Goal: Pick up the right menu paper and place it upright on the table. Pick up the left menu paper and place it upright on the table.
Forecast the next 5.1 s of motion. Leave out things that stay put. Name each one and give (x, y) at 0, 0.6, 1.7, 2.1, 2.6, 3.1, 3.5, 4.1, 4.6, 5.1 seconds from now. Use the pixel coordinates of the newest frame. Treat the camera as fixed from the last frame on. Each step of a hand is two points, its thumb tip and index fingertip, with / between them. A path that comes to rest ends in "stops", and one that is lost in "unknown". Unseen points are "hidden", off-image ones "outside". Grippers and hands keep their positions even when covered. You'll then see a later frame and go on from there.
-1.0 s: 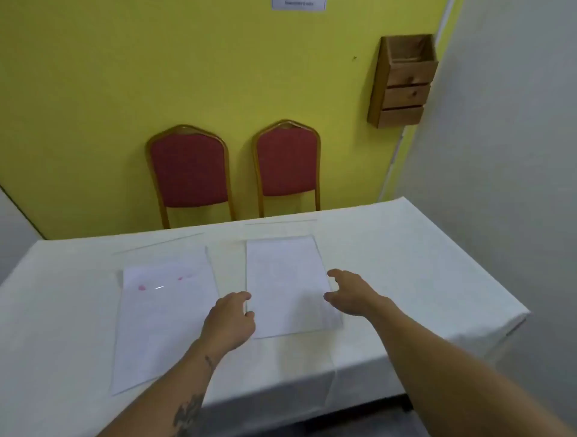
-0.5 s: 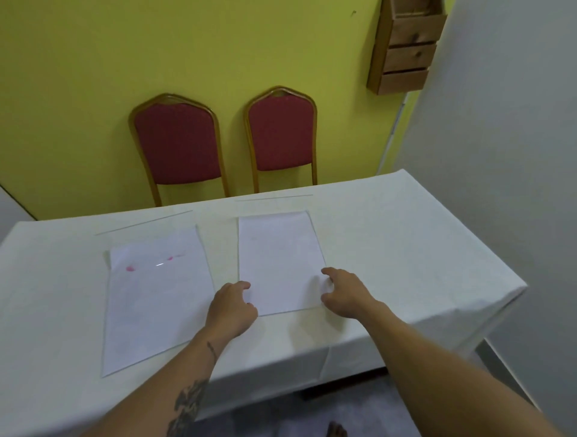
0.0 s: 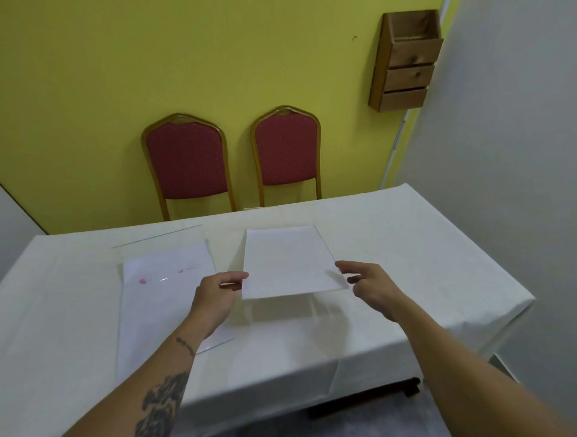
Thai food menu in clear stand: (288, 259) (291, 227) (297, 238) (306, 233) stops
Chinese food menu in clear stand: (169, 302) (169, 302) (169, 302) (169, 302) (169, 302) (161, 304) (152, 301) (122, 274) (125, 285) (135, 273)
left hand: (228, 293)/(249, 277) (244, 205)/(244, 209) (250, 198)/(250, 185) (224, 230)/(223, 215) (140, 341)/(133, 316) (131, 364)/(133, 335) (74, 338)/(102, 325) (53, 267)/(49, 265) (48, 245)/(45, 236) (60, 243)/(52, 222)
right hand: (365, 290)/(336, 265) (348, 205)/(348, 202) (346, 196)/(342, 183) (344, 222)/(347, 194) (233, 317)/(235, 288) (218, 332)/(225, 308) (230, 311)/(219, 293) (194, 238)/(186, 235) (189, 220)/(181, 211) (193, 219)/(181, 204)

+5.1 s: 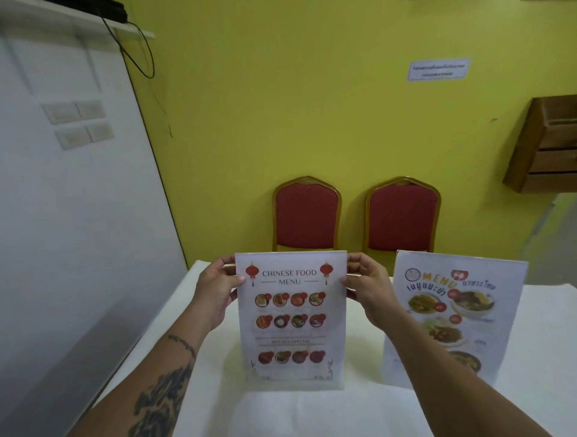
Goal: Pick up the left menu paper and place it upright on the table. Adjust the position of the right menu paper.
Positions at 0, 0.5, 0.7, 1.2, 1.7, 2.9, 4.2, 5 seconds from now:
Thai food menu in clear stand: (452, 324) (452, 324) (452, 324) (452, 324) (452, 324) (452, 324) (481, 297) (546, 276)
Chinese food menu in clear stand: (292, 321) (245, 275) (221, 256) (210, 249) (207, 248) (216, 259) hidden hidden
left hand: (244, 280)/(243, 262) (201, 245)/(201, 230) (182, 229)/(182, 216) (177, 227)/(178, 215) (174, 228)/(174, 216) (342, 274)/(345, 258) (446, 241)/(446, 227) (524, 223)/(528, 213)
right hand: (342, 282)/(337, 267) (291, 242)/(283, 227) (267, 229)/(258, 215) (252, 226)/(245, 213) (249, 226)/(244, 210) (457, 295)/(454, 262) (569, 267)/(574, 245) outside

